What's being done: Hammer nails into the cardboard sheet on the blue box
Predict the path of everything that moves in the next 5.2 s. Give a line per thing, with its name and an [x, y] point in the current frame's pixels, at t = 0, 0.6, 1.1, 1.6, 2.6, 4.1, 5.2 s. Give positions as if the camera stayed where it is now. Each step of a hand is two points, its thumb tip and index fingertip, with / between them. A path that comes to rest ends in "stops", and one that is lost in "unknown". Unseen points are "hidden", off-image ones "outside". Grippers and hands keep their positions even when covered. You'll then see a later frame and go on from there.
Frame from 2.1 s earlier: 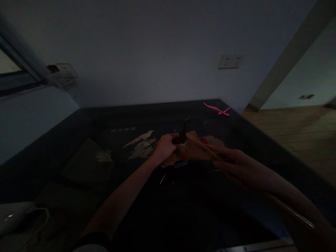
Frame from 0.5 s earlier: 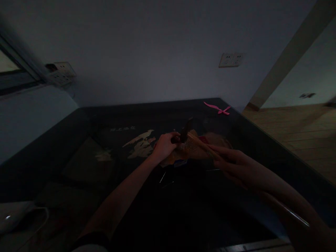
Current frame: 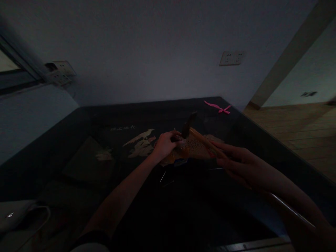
wooden-handled hammer: [207, 143] [207, 146] [207, 149] [207, 145] [210, 143] [213, 145] [213, 146]
metal nail: [163, 176] [163, 176] [163, 176] [163, 176] [163, 176] [164, 175] [181, 133]
left hand: [181, 143]/[182, 137] [181, 143]/[182, 137] [180, 143]/[183, 137] [181, 143]/[182, 136] [181, 143]/[182, 137] [164, 180]/[164, 176] [181, 136]/[180, 136]
right hand: [214, 160]/[206, 142] [213, 163]/[205, 145] [212, 162]/[205, 146] [211, 161]/[204, 144] [216, 165]/[212, 147] [218, 167]/[213, 150] [216, 164]/[212, 151]

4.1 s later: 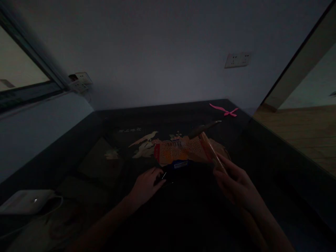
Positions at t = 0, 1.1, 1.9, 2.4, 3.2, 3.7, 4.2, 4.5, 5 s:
wooden-handled hammer: [211, 148] [211, 149] [208, 151] [211, 143] [203, 150] [203, 146] stops
metal nail: [163, 176] [179, 135] [182, 139] [181, 141] stops
left hand: [163, 181]/[163, 177] [179, 138]/[178, 138] [182, 142]/[183, 141] [182, 144]/[183, 143] [182, 144]/[184, 142] [182, 144]/[183, 142] [182, 145]/[183, 140] stops
right hand: [214, 170]/[212, 154] [212, 167]/[211, 154] [209, 168]/[209, 154] [212, 164]/[211, 145] [205, 167]/[200, 145] [207, 165]/[202, 143] [206, 168]/[201, 145] stops

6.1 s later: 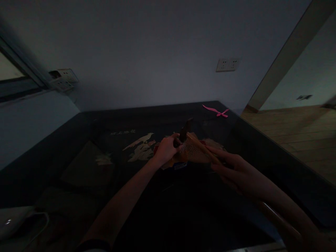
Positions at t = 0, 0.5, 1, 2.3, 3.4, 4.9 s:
wooden-handled hammer: [204, 148] [203, 150] [203, 151] [210, 148] [213, 147] [215, 147]
metal nail: [168, 188] [168, 188] [168, 188] [168, 188] [173, 194] [184, 139]
left hand: [181, 147]/[182, 139] [181, 147]/[182, 140] [181, 147]/[182, 140] [184, 149]/[183, 141] [167, 192]/[170, 193] [184, 141]/[188, 139]
right hand: [209, 166]/[202, 147] [209, 167]/[201, 148] [209, 166]/[202, 149] [218, 169]/[212, 152] [222, 169]/[215, 153] [220, 165]/[215, 152]

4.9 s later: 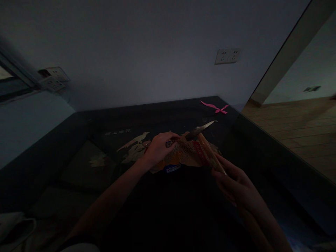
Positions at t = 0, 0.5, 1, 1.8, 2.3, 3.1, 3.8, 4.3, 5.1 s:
wooden-handled hammer: [209, 149] [208, 149] [207, 149] [201, 146] [198, 150] [197, 152] [198, 152] [198, 156] [185, 157]
metal nail: [177, 140] [178, 144] [178, 144] [176, 145] [176, 145] [175, 147] [176, 146] [174, 149] hidden
left hand: [175, 143]/[180, 140] [177, 145]/[177, 145] [178, 146]/[178, 146] [177, 147]/[177, 146] [176, 147]/[177, 144] [176, 147]/[177, 145] [177, 147]/[177, 145] [177, 147]/[177, 145] [165, 148]/[167, 145]
right hand: [213, 170]/[209, 154] [212, 171]/[210, 154] [211, 171]/[208, 154] [205, 172]/[200, 146] [204, 174]/[197, 150] [203, 172]/[198, 151] [204, 172]/[197, 150] [203, 175]/[197, 152] [190, 173]/[184, 150]

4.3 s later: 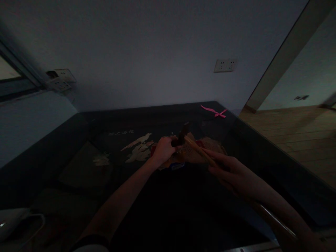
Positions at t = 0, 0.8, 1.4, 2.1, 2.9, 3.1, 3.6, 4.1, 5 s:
wooden-handled hammer: [202, 153] [191, 153] [198, 147] [201, 147] [202, 150] [203, 150] [205, 148] [200, 154] [200, 152]
left hand: [181, 146]/[181, 144] [170, 147]/[172, 144] [170, 146]/[171, 145] [178, 146]/[178, 144] stops
right hand: [208, 168]/[201, 149] [196, 167]/[189, 148] [203, 165]/[197, 144] [206, 166]/[198, 147] [207, 167]/[200, 148] [207, 167]/[200, 149] [209, 166]/[203, 148] [206, 169]/[199, 151] [205, 167]/[199, 150]

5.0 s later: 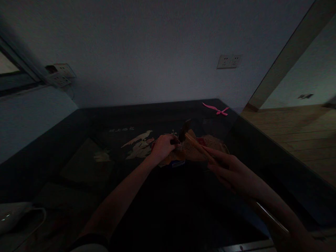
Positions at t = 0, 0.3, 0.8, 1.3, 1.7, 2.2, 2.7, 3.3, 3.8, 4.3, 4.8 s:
wooden-handled hammer: [202, 150] [204, 150] [204, 151] [209, 153] [193, 149] [191, 150] [195, 149] [191, 149] [225, 151] [261, 168] [263, 183]
left hand: [179, 145]/[179, 144] [179, 145]/[179, 145] [179, 145]/[180, 144] [164, 133]/[166, 131] [169, 145]/[170, 141] [170, 144]/[170, 141] [169, 145]/[170, 141] [167, 144]/[167, 143] [175, 150]/[173, 130] unknown
right hand: [207, 165]/[201, 147] [210, 166]/[204, 148] [210, 166]/[204, 149] [215, 172]/[209, 153] [198, 166]/[191, 145] [194, 164]/[188, 146] [197, 164]/[191, 145] [194, 165]/[188, 145] [235, 174]/[222, 159] [280, 211]/[260, 186] [280, 220]/[263, 194]

